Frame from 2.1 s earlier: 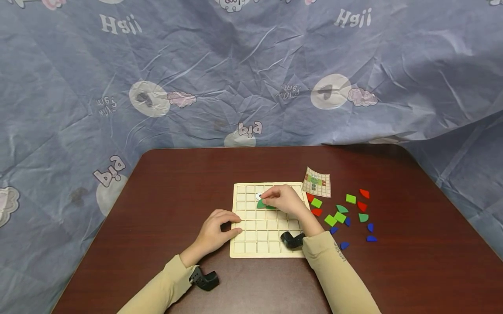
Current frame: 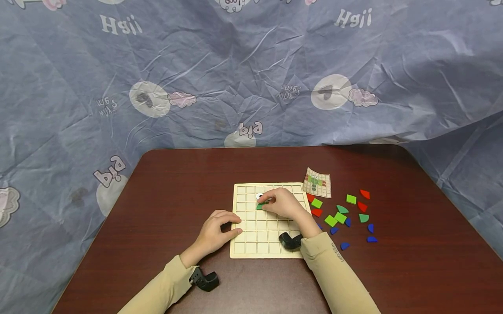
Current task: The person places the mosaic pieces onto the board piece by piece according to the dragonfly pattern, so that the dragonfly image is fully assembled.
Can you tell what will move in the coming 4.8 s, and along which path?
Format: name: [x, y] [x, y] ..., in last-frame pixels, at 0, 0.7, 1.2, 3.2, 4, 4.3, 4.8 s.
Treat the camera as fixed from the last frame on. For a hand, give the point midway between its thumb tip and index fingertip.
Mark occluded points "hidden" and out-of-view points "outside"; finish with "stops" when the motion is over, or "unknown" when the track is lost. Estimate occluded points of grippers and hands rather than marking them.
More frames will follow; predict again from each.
dark green quarter-circle tile: [342, 209] [342, 209] hidden [340, 206] [333, 201] [324, 198] [300, 201]
right hand: [265, 205] [275, 197] [308, 189] [344, 204] [339, 198] [333, 195] [309, 199]

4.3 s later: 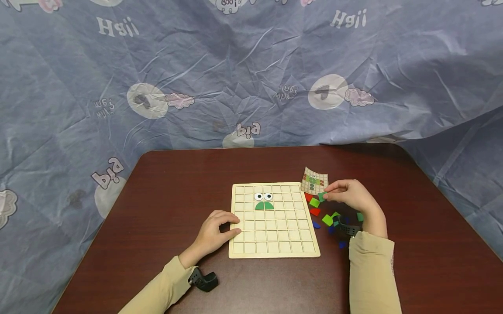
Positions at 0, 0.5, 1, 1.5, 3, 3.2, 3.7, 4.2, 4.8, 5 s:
dark green quarter-circle tile: [321, 197] [298, 201] [280, 209] [272, 212] stops
right hand: [331, 194] [307, 198] [289, 205] [281, 209] [278, 211] [283, 207] [307, 194] [340, 193] [357, 203] [359, 204]

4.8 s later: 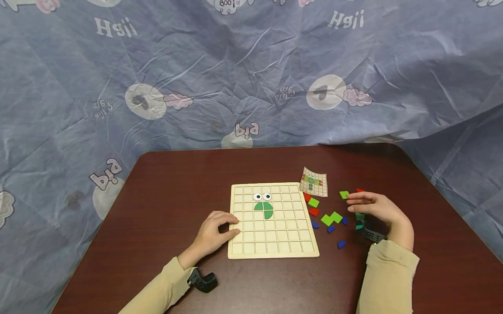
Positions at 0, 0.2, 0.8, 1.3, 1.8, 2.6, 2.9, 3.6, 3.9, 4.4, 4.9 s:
dark green quarter-circle tile: [360, 216] [360, 216] [356, 215] [354, 213] [354, 212] [347, 206] [345, 204] [341, 198] [336, 191] [317, 182] [292, 187]
right hand: [356, 202] [358, 204] [359, 206] [358, 204] [361, 206] [351, 203] [348, 202] [346, 200] [340, 190] [322, 182] [299, 187]

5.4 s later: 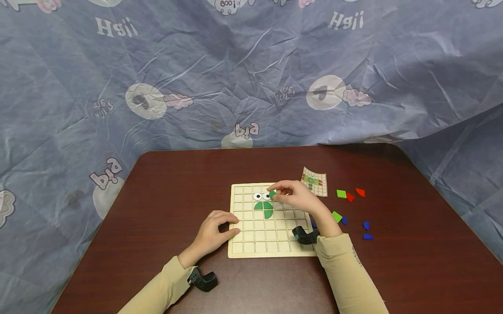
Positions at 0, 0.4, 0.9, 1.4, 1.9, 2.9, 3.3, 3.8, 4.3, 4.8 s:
dark green quarter-circle tile: [273, 194] [263, 206] [262, 215] stops
right hand: [277, 193] [266, 201] [262, 209] [261, 210] [263, 213] [265, 212] [276, 201] [307, 184] [339, 179] [346, 182]

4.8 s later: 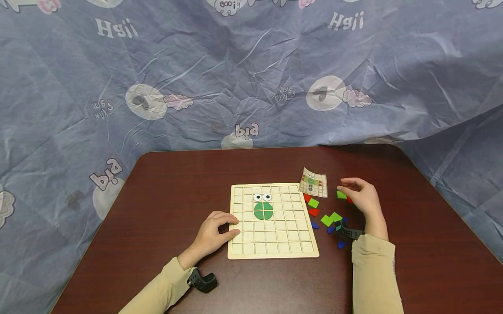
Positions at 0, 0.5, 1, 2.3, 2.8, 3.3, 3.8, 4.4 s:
lime green square tile: [341, 194] [341, 194] [341, 193] [319, 183] [297, 186] [283, 195] [280, 202] [279, 204]
right hand: [346, 183] [346, 189] [344, 191] [322, 182] [298, 186] [285, 195] [281, 201] [282, 204]

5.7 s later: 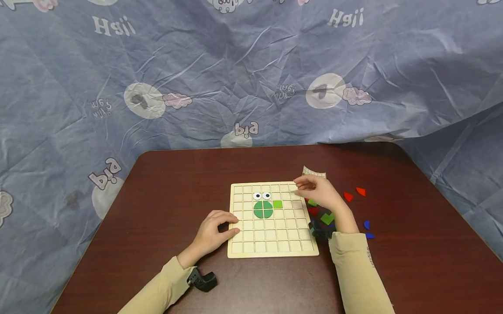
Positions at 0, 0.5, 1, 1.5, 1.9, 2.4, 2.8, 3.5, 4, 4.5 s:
lime green square tile: [313, 202] [313, 202] [313, 202] [312, 201] [313, 200] [314, 199] [315, 197] [299, 196] [287, 201] [280, 207]
right hand: [301, 187] [316, 188] [319, 194] [317, 198] [318, 198] [318, 199] [318, 197] [303, 196] [290, 202] [285, 209]

